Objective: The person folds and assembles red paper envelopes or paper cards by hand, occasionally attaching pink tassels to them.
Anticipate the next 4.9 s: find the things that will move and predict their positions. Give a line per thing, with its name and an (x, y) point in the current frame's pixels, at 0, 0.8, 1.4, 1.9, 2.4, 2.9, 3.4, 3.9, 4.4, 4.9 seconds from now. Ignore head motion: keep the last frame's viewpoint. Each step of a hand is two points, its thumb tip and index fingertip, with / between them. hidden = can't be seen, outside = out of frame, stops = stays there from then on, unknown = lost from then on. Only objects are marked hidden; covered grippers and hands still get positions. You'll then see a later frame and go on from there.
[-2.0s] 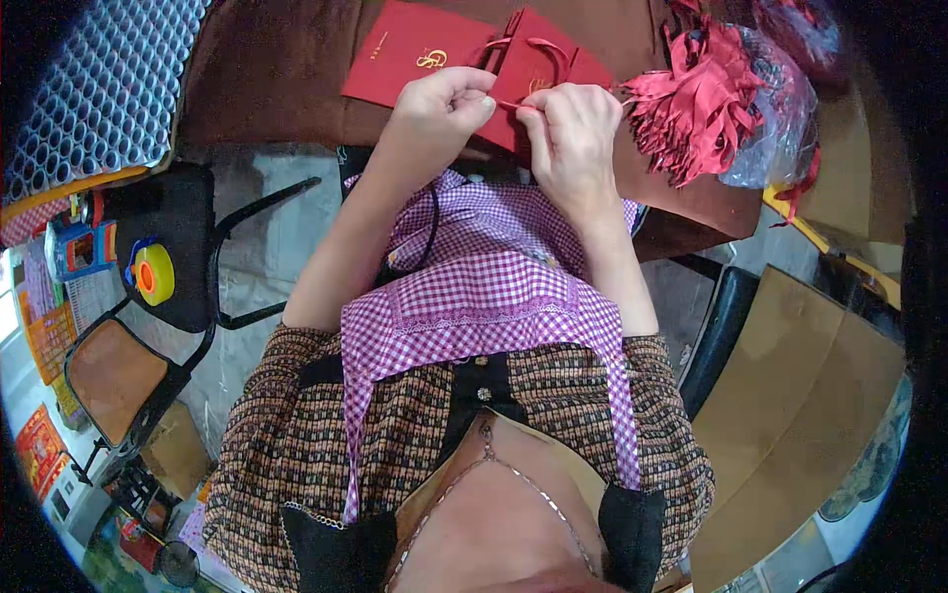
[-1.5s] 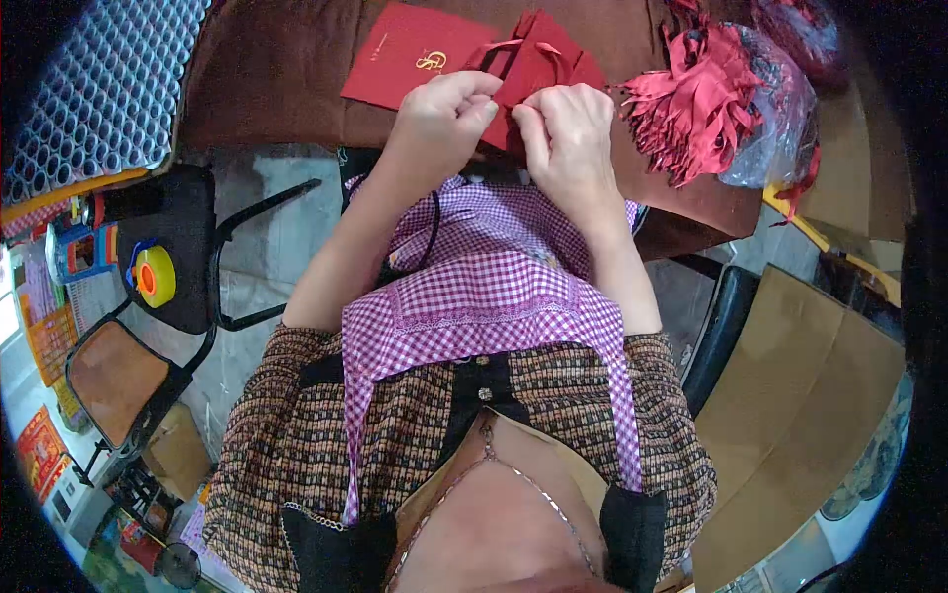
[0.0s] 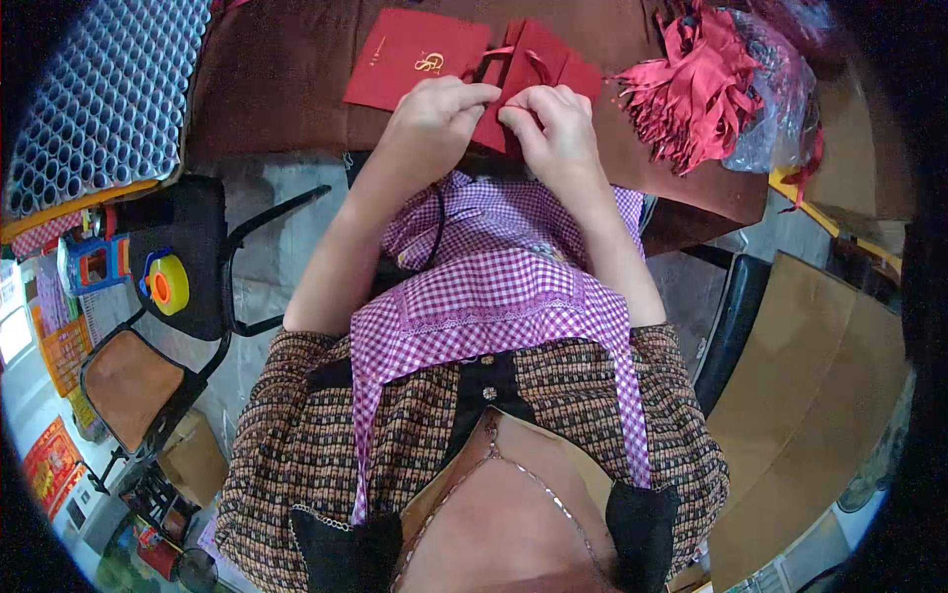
red paper gift bag with gold logo: (533, 80) (539, 91) (533, 151) (539, 194) (539, 181) (519, 158) (499, 170) (489, 121) (494, 112) (483, 131)
pinkish-red satin ribbon: (536, 62) (545, 62) (545, 166) (536, 183) (476, 105) (507, 98) (454, 79) (420, 64) (430, 66) (442, 73)
pinkish-red satin ribbon: hidden hidden hidden hidden hidden hidden hidden hidden (629, 61) (603, 74)
left hand: (482, 108)/(489, 91) (495, 115)/(497, 110) (492, 127)/(494, 126) (494, 149)/(493, 147) (411, 78)/(417, 68) (416, 76)/(427, 57) (451, 122)/(459, 96) (434, 96)/(432, 85) (445, 94)/(449, 84) (453, 105)/(453, 80)
right hand: (507, 114)/(514, 110) (535, 114)/(535, 96) (548, 129)/(534, 110) (550, 151)/(539, 146) (563, 155)/(552, 144) (555, 131)/(546, 122) (503, 111)/(487, 90) (633, 77)/(622, 64) (617, 31)/(611, 20) (500, 89)/(504, 80)

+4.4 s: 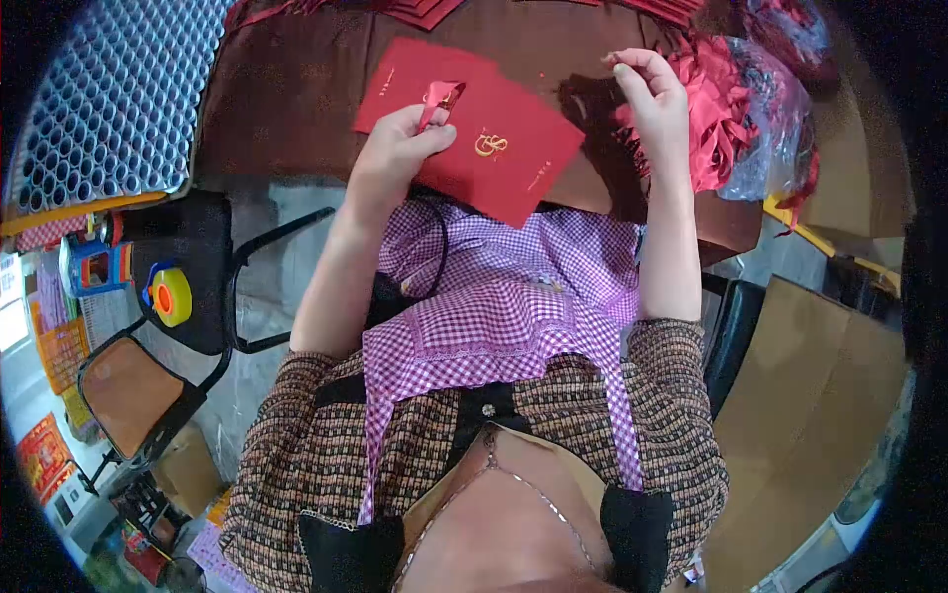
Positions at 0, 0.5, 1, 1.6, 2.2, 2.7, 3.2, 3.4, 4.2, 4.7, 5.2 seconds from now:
red paper gift bag with gold logo: (498, 148) (487, 166) (484, 164) (487, 178) (494, 185) (500, 208) (472, 209) (478, 216) (486, 223) (482, 219) (502, 194)
pinkish-red satin ribbon: (438, 101) (449, 108) (455, 112) (459, 123) (478, 134) (474, 161) (455, 177) (490, 142) (492, 151) (462, 205) (452, 129)
pinkish-red satin ribbon: (628, 98) (603, 113) (601, 123) (603, 123) (607, 118) (606, 108) (604, 108) (606, 109) (603, 126) (495, 178) (495, 133)
left hand: (452, 130)/(456, 119) (459, 140)/(459, 115) (460, 137)/(449, 134) (470, 144)/(464, 136) (479, 157)/(471, 134) (483, 170)/(484, 159) (430, 131)/(437, 120) (473, 172)/(483, 160) (492, 189)/(485, 186) (441, 151)/(443, 147) (453, 180)/(444, 165)
right hand: (618, 68)/(612, 57) (504, 126)/(509, 117) (500, 125)/(511, 122) (497, 135)/(510, 135) (504, 138)/(514, 132) (523, 145)/(518, 135) (522, 154)/(525, 149) (519, 156)/(520, 150) (516, 183)/(515, 174) (526, 183)/(526, 175) (533, 141)/(532, 131)

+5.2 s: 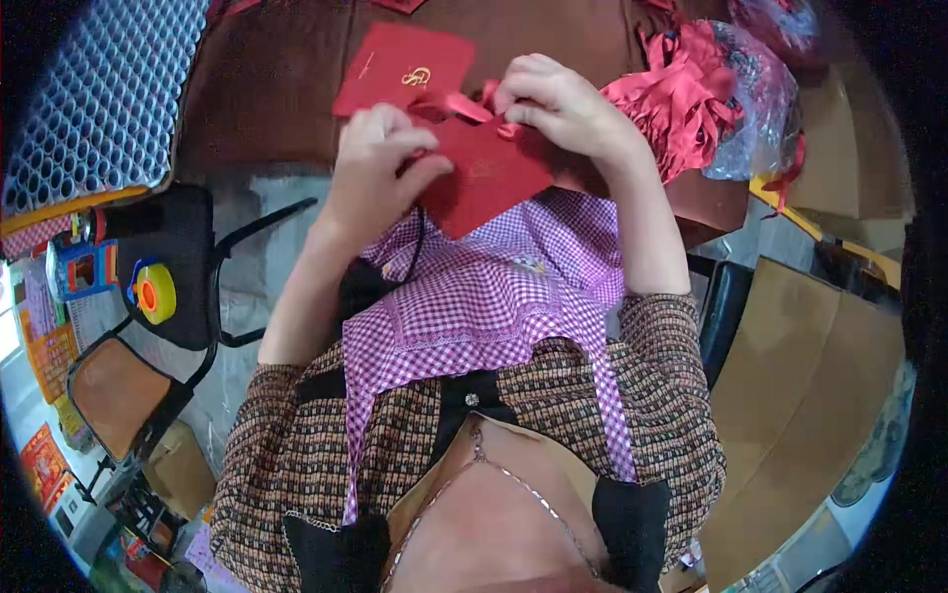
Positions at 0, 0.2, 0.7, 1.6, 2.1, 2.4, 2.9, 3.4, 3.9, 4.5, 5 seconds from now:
red paper gift bag with gold logo: (481, 170) (470, 159) (458, 138) (475, 136) (487, 131) (495, 115) (495, 108) (491, 107) (491, 105) (501, 142) (505, 173)
pinkish-red satin ribbon: (430, 107) (437, 103) (399, 98) (439, 76) (460, 66) (458, 66) (450, 76) (450, 75) (454, 74) (450, 82) (481, 93)
pinkish-red satin ribbon: (474, 110) (494, 113) (500, 79) (507, 66) (496, 73) (497, 77) (500, 77) (498, 77) (502, 77) (487, 80) (503, 167)
left hand: (431, 158)/(422, 143) (426, 159)/(414, 145) (405, 138)/(395, 123) (401, 137)/(413, 114) (428, 122)/(439, 107) (438, 128)/(442, 109) (446, 131)/(444, 107) (447, 130)/(447, 108) (450, 133)/(451, 104) (458, 135)/(465, 108) (470, 133)/(478, 123)
right hand: (512, 117)/(512, 107) (518, 85)/(514, 71) (548, 57)/(580, 80) (554, 30)/(563, 32) (506, 105)/(503, 98) (474, 125)/(478, 119) (471, 125)/(481, 120) (470, 126)/(485, 129) (469, 125)/(485, 130) (502, 113)/(491, 87) (512, 130)/(504, 122)

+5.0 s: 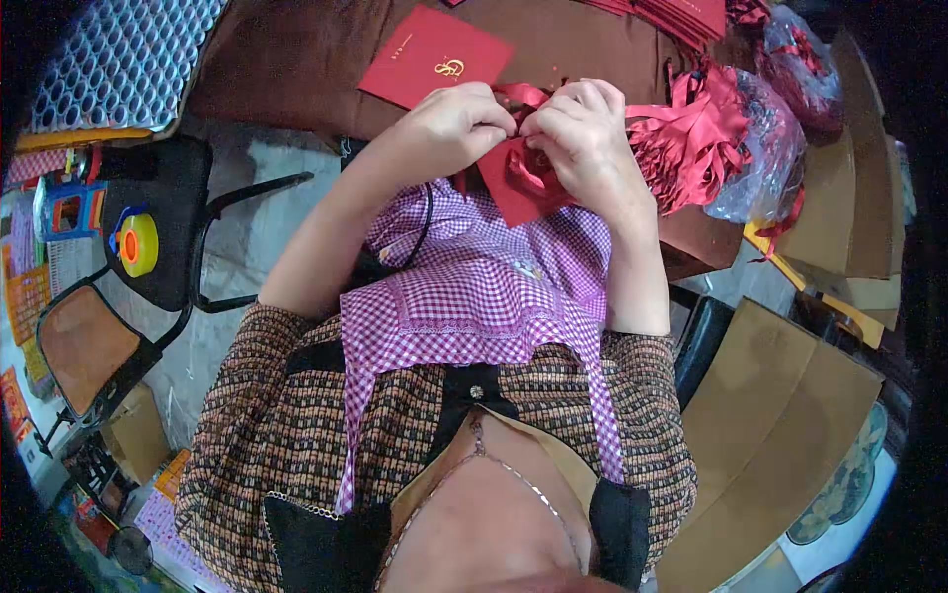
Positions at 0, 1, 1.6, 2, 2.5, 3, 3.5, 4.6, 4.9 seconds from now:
red paper gift bag with gold logo: (524, 178) (523, 182) (512, 167) (516, 139) outside (302, 21) stops
red paper gift bag with gold logo: (434, 61) (434, 61) (434, 61) (434, 61) (434, 61) (448, 69) (435, 68) (529, 82) (536, 83)
pinkish-red satin ribbon: (518, 96) (492, 113) (505, 99) (460, 64) outside (254, 16) stops
pinkish-red satin ribbon: (530, 172) (493, 101) (521, 110) (534, 81) outside (231, 49) stops
left hand: (502, 133)/(510, 125) (416, 62)/(424, 59) (491, 121)/(495, 130) (454, 85)/(466, 100) (219, 31)/(230, 27) (436, 56)/(431, 13) (438, 48)/(436, 9) (465, 57)/(456, 61) (459, 65)/(456, 68)
right hand: (542, 138)/(537, 129) (557, 146)/(557, 143) (550, 128)/(551, 115) (580, 112)/(594, 81) (551, 143)/(542, 130) (540, 150)/(537, 137) (571, 147)/(571, 134) (629, 106)/(627, 94) (610, 103)/(612, 92)

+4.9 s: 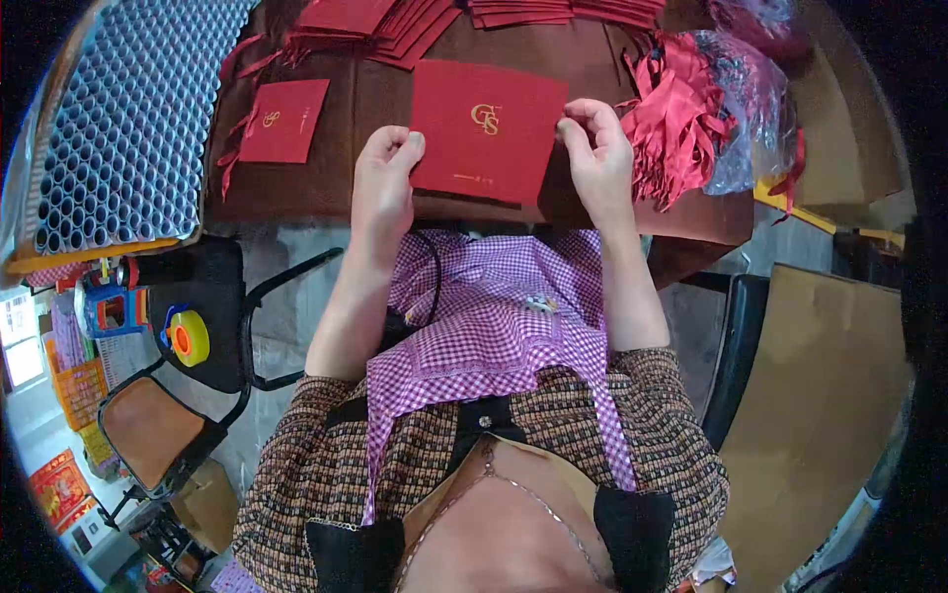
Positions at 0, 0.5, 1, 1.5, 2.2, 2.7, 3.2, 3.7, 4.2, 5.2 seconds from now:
red paper gift bag with gold logo: (486, 130) (487, 120) (487, 111) (482, 117) (501, 110) (494, 110) (505, 119) (492, 111) (468, 162) (475, 166)
left hand: (417, 134)/(416, 138) (411, 149)/(407, 140) (438, 154)/(431, 139) (437, 159)/(432, 137) (448, 164)/(458, 117) (427, 164)/(442, 124) (416, 169)/(452, 131) (422, 165)/(431, 134) (428, 137)/(420, 111) (459, 147)/(458, 130)
right hand: (566, 122)/(565, 110) (564, 132)/(572, 116) (562, 137)/(562, 119) (566, 129)/(563, 117) (587, 117)/(594, 108) (584, 118)/(588, 101) (588, 125)/(597, 102) (572, 114)/(578, 99) (535, 125)/(535, 113) (509, 139)/(511, 131)

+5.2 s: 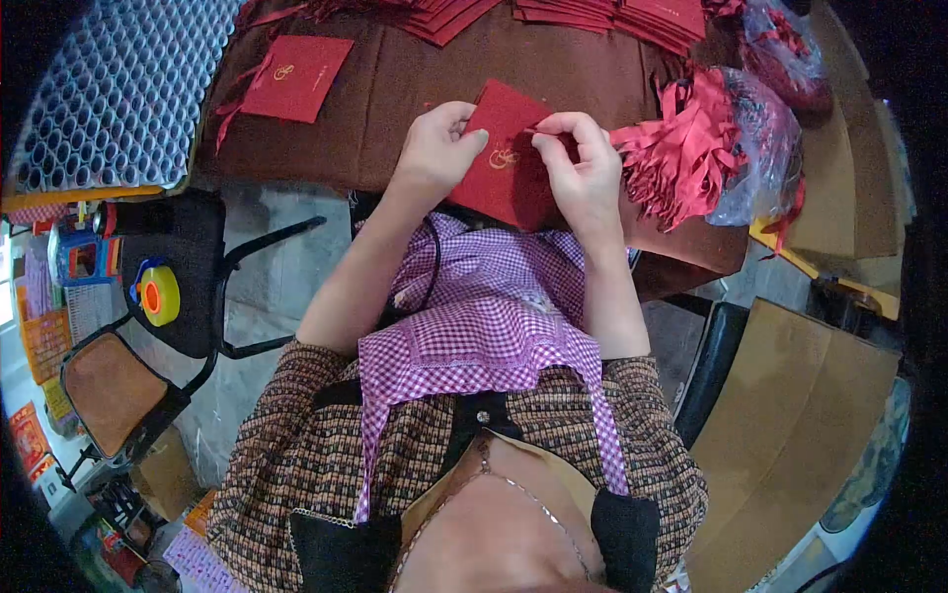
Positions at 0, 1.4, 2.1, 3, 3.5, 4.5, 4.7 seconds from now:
red paper gift bag with gold logo: (504, 157) (513, 179) (516, 167) (522, 176) (522, 179) (522, 217) (520, 206)
pinkish-red satin ribbon: (619, 138) (628, 133) (627, 126) (624, 140) (623, 132) (530, 155) (494, 128)
left hand: (485, 134)/(486, 117) (501, 147)/(513, 126) (510, 148)/(510, 124) (514, 151)/(517, 126) (511, 154)/(518, 131) (502, 148)/(502, 143) (440, 102)/(446, 95)
right hand: (543, 137)/(546, 129) (545, 128)/(552, 119) (535, 134)/(546, 130) (539, 138)/(549, 133) (534, 143)/(545, 135) (562, 153)/(553, 152) (570, 146)/(560, 142)

